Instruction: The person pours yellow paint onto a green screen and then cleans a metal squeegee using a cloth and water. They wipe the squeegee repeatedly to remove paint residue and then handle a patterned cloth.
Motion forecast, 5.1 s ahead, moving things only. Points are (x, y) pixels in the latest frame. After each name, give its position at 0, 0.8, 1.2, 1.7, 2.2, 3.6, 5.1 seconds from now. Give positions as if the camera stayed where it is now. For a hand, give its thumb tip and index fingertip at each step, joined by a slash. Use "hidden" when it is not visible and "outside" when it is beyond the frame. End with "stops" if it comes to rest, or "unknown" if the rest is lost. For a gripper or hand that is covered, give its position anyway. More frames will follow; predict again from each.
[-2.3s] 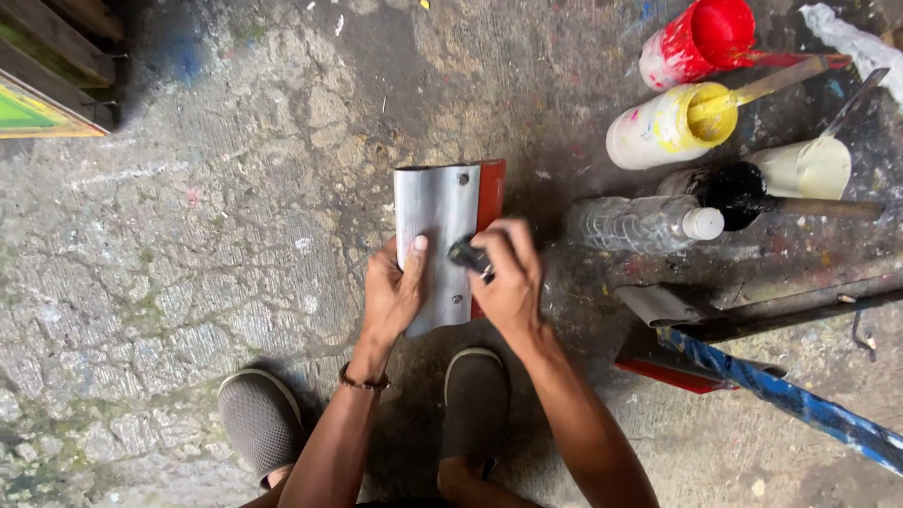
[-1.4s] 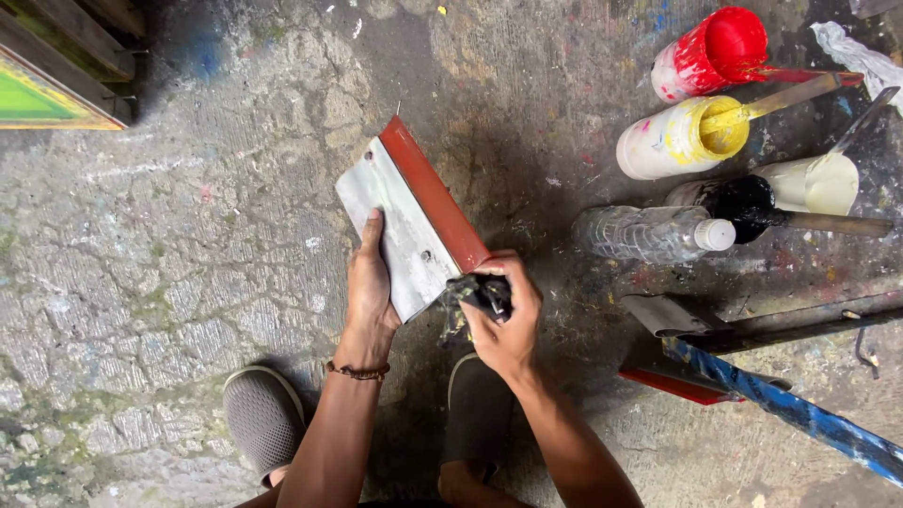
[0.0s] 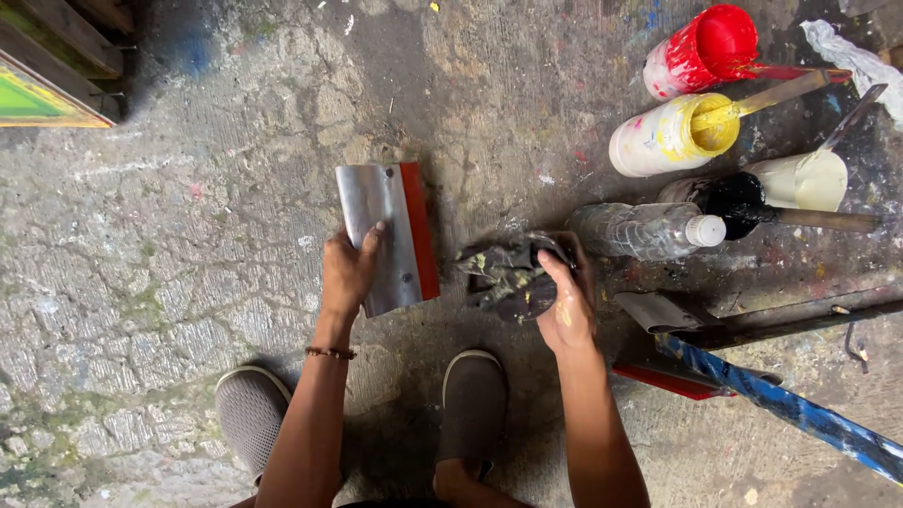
black rag: (511, 277) (477, 262) (454, 231) outside stops
left hand: (389, 223)/(379, 252) (513, 276)/(470, 253) (445, 210)/(413, 211) (508, 266)/(474, 232) outside/(807, 507) unknown
right hand: (546, 252)/(544, 241) (503, 242)/(501, 222) (466, 278)/(483, 225) (548, 291)/(545, 260) unknown

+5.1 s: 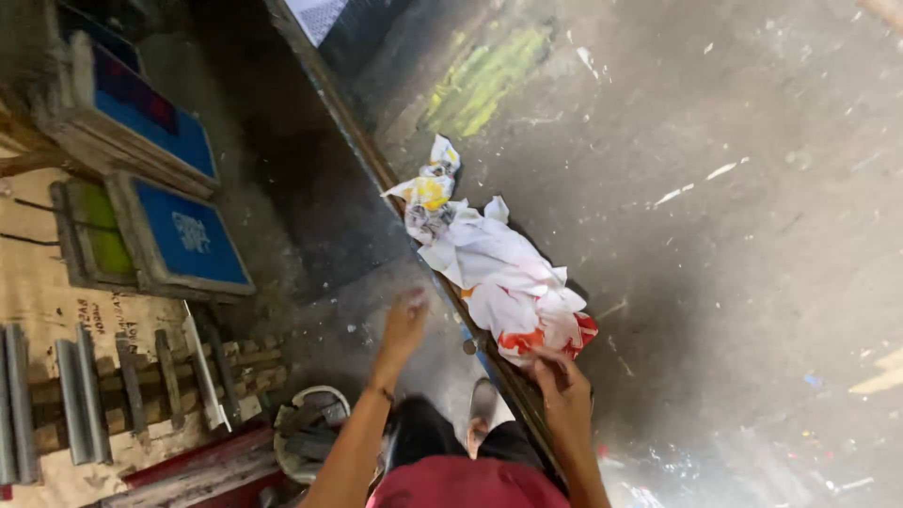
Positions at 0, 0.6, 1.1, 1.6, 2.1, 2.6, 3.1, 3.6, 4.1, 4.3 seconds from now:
white and yellow patterned cloth: (427, 189) (423, 184) (412, 244) (466, 423) outside outside outside outside outside outside
left hand: (426, 307)/(423, 292) (413, 204)/(405, 195) (376, 244)/(391, 252) (486, 445)/(455, 412) outside outside outside outside outside outside
right hand: (536, 370)/(531, 353) (552, 350)/(549, 337) (491, 366)/(506, 315) (461, 465)/(464, 430) outside outside outside outside outside outside

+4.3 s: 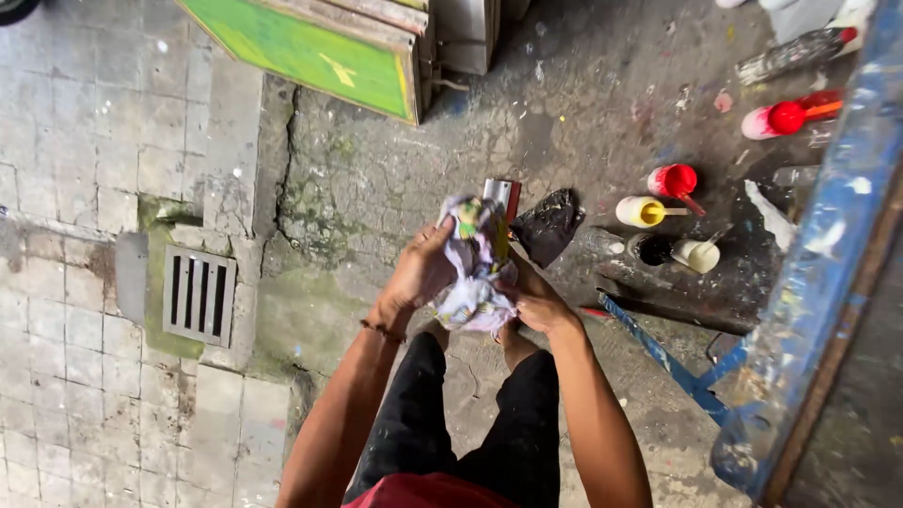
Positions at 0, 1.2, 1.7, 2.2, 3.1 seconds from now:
white and yellow patterned cloth: (476, 264) (492, 90) (484, 99) (502, 133) (516, 156)
clear plastic water bottle with white cap: (608, 243) (608, 243) (608, 243) (608, 243) (571, 167)
left hand: (454, 206)/(475, 219) (486, 128)/(490, 108) (487, 107)/(493, 92) (466, 157)/(459, 138) (462, 118)/(465, 129)
right hand: (481, 282)/(492, 235) (506, 78)/(510, 65) (506, 109)/(494, 108) (504, 164)/(512, 151) (537, 147)/(553, 115)

